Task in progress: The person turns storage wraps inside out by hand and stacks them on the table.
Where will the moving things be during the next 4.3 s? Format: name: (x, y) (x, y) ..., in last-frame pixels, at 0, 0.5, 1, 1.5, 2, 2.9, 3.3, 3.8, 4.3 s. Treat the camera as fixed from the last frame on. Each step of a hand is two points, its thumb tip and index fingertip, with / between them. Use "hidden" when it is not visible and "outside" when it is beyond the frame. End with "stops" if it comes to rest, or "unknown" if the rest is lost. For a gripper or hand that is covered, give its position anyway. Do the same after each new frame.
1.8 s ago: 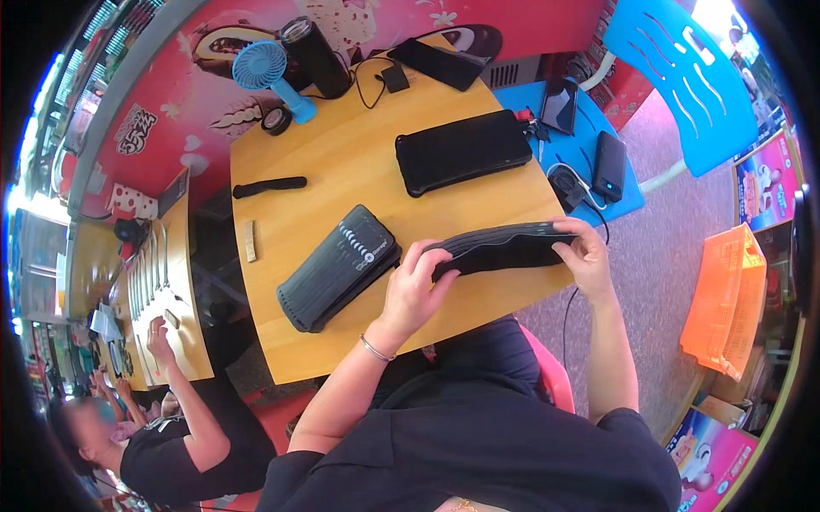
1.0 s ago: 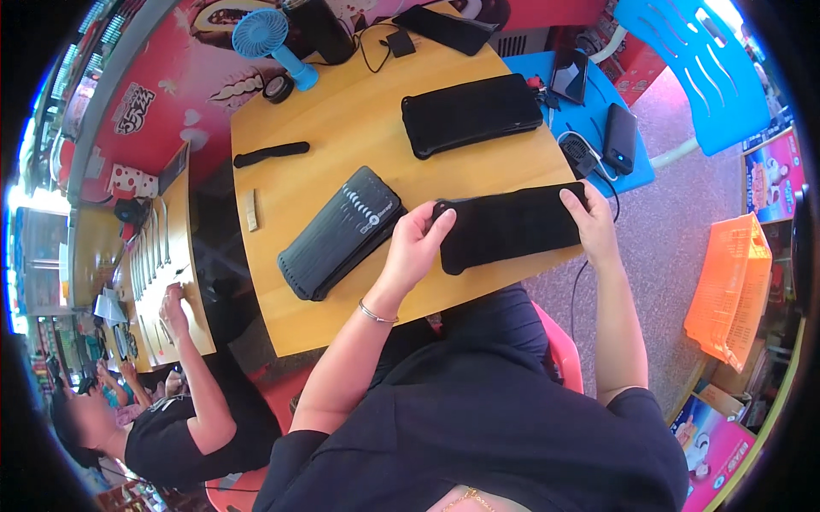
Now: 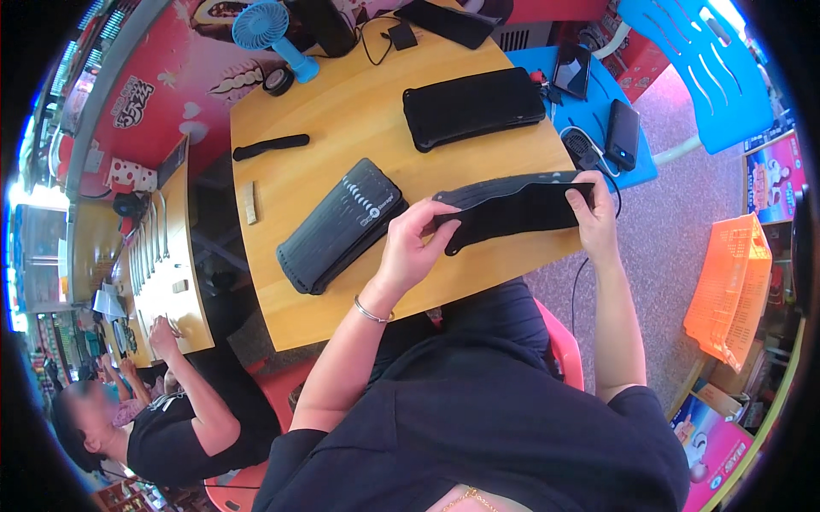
black storage wrap: (512, 209) (503, 216) (506, 220) (499, 217) (500, 209) (498, 194) (495, 192) (480, 187) (477, 190)
left hand: (457, 217)/(456, 205) (451, 202)/(447, 192) (443, 201)/(430, 184) (436, 203)/(425, 196) (436, 200)/(423, 194) (437, 197)/(425, 193) (430, 195)/(419, 189) (415, 188)/(404, 185) (409, 189)/(398, 185)
right hand: (569, 185)/(577, 182) (566, 187)/(573, 179) (577, 199)/(579, 194) (576, 193)/(572, 201) (579, 183)/(578, 193) (576, 172)/(573, 183) (575, 175)/(569, 184) (554, 169)/(554, 180) (556, 170)/(562, 188)

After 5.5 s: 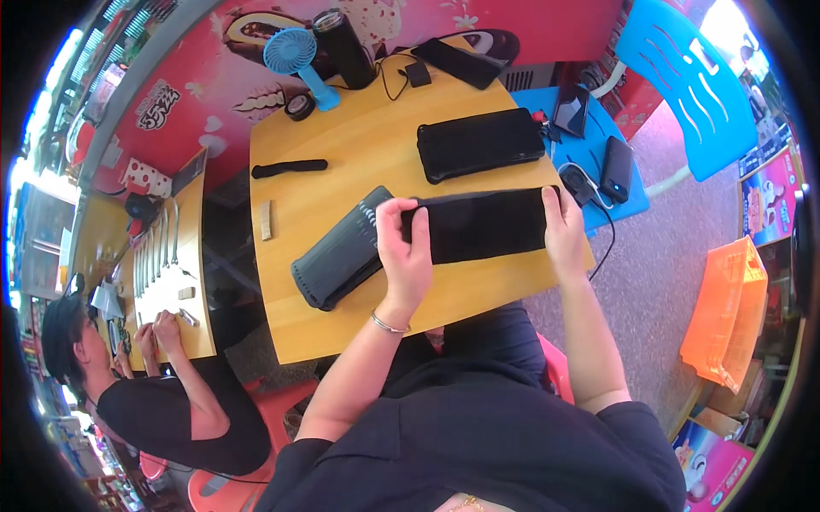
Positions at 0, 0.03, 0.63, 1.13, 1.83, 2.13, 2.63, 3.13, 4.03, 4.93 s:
black storage wrap: (483, 224) (482, 223) (498, 207) (491, 134) (482, 136) stops
left hand: (427, 209)/(416, 202) (427, 205)/(416, 197) (440, 180)/(432, 167) (437, 122)/(430, 111) (432, 128)/(417, 116) (430, 129)/(416, 118) (430, 131)/(417, 120) (430, 132)/(418, 122) (423, 130)/(404, 118) (361, 226)/(354, 216)
right hand: (549, 180)/(543, 190) (550, 178)/(544, 188) (562, 161)/(560, 171) (543, 91)/(544, 105) (526, 99)/(532, 101) (524, 102)/(531, 100) (524, 104)/(532, 100) (524, 106)/(533, 100) (528, 110)/(537, 101) (551, 175)/(550, 166)

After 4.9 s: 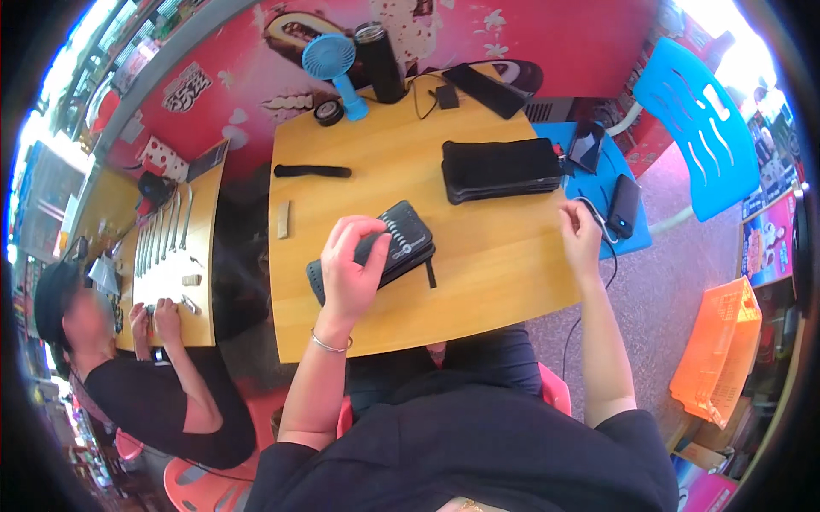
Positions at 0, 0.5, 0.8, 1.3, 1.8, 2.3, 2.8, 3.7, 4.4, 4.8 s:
stack of grey printed storage wraps: (392, 247) (392, 247) (390, 252) (394, 254) (398, 269) (405, 280) (409, 281) (405, 285) (395, 282) (387, 279)
left hand: (386, 234)/(381, 224) (304, 281)/(292, 271) (322, 281)/(312, 274) (332, 283)/(316, 273) (336, 300)/(313, 273) (354, 319)/(327, 279) (363, 318)/(338, 284) (359, 317)/(339, 283) (353, 315)/(334, 282) (342, 310)/(326, 276)
right hand: (564, 206)/(564, 198) (465, 225)/(466, 216) (425, 218)/(441, 207) (417, 223)/(440, 213) (429, 261)/(427, 234) (450, 288)/(443, 253) (451, 300)/(444, 231) (436, 295)/(447, 251) (439, 288)/(446, 247) (434, 266)/(441, 234)

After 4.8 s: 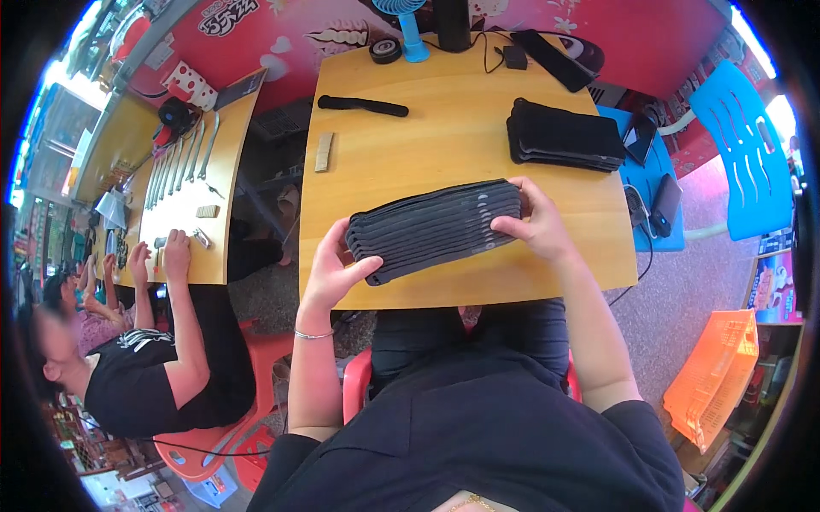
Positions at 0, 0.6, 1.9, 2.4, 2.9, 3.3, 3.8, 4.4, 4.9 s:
stack of grey printed storage wraps: (433, 229) (400, 196) (405, 156) stops
left hand: (383, 256)/(367, 217) (347, 218)/(347, 210) (346, 183)/(324, 170) (479, 235)/(467, 195) (477, 232)/(469, 209) (501, 199)/(499, 178) (563, 161)/(569, 115) (547, 158)/(560, 120) (549, 157)/(558, 123)
right hand: (492, 221)/(500, 189) (456, 148)/(462, 151) (551, 206)/(551, 194) (576, 207)/(574, 212) (569, 209)/(572, 210) (566, 210)/(570, 211) (560, 212)/(564, 214) (560, 214)/(561, 215) (580, 201)/(579, 199)

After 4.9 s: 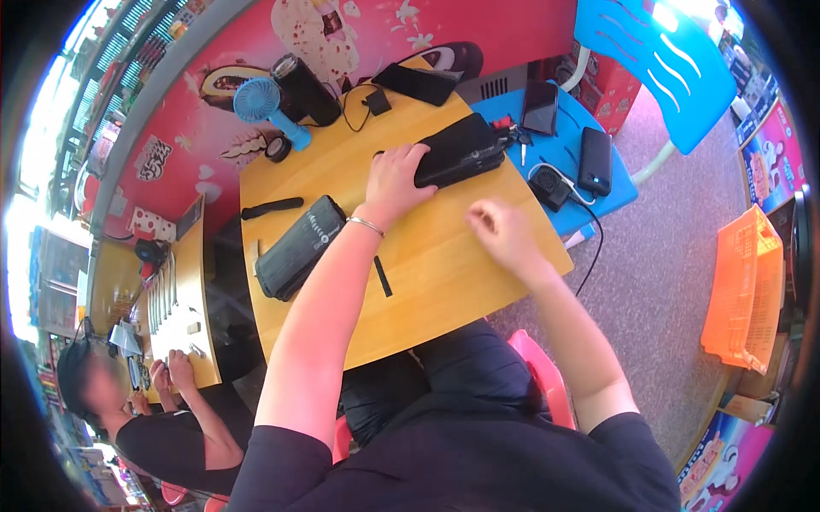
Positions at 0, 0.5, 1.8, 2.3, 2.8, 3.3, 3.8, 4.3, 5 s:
right hand: (472, 216)/(474, 212) (507, 175)/(507, 161) (508, 175)/(501, 159) (507, 176)/(504, 158) (506, 175)/(506, 157) (507, 176)/(502, 150) (505, 177)/(502, 158) stops

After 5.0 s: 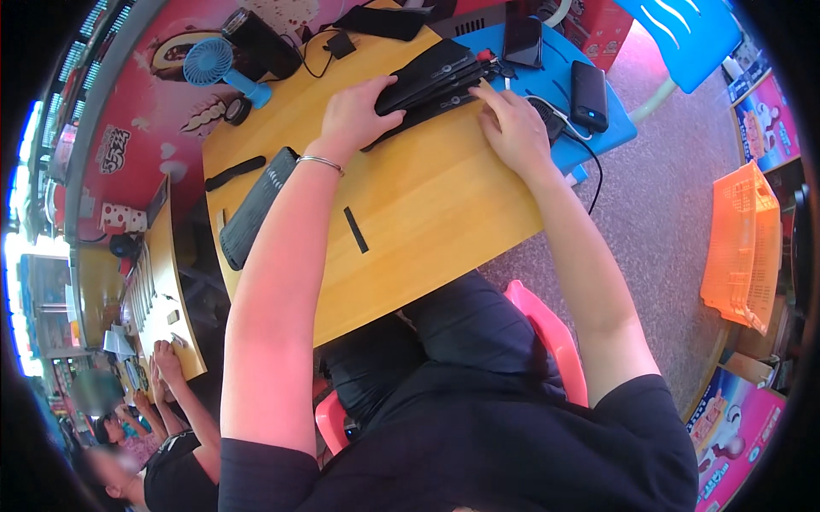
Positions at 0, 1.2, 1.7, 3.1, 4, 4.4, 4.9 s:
stack of black storage wraps: (427, 81) (426, 79) (427, 76) (424, 63) (362, 259) (354, 267) (354, 267)
black storage wrap: hidden hidden hidden (415, 112) (408, 106) (410, 106) (426, 1)
left hand: (403, 110)/(397, 75) (408, 112)/(398, 77) (405, 103)/(398, 76) (399, 95)/(395, 78) (359, 278)/(360, 244) (397, 245)/(380, 207) (419, 148)/(407, 123)
right hand: (490, 113)/(481, 90) (488, 115)/(486, 97) (488, 117)/(486, 97) (453, 98)/(450, 92) (449, 86)/(441, 82) (450, 72)/(447, 68) (473, 7)/(471, 1)

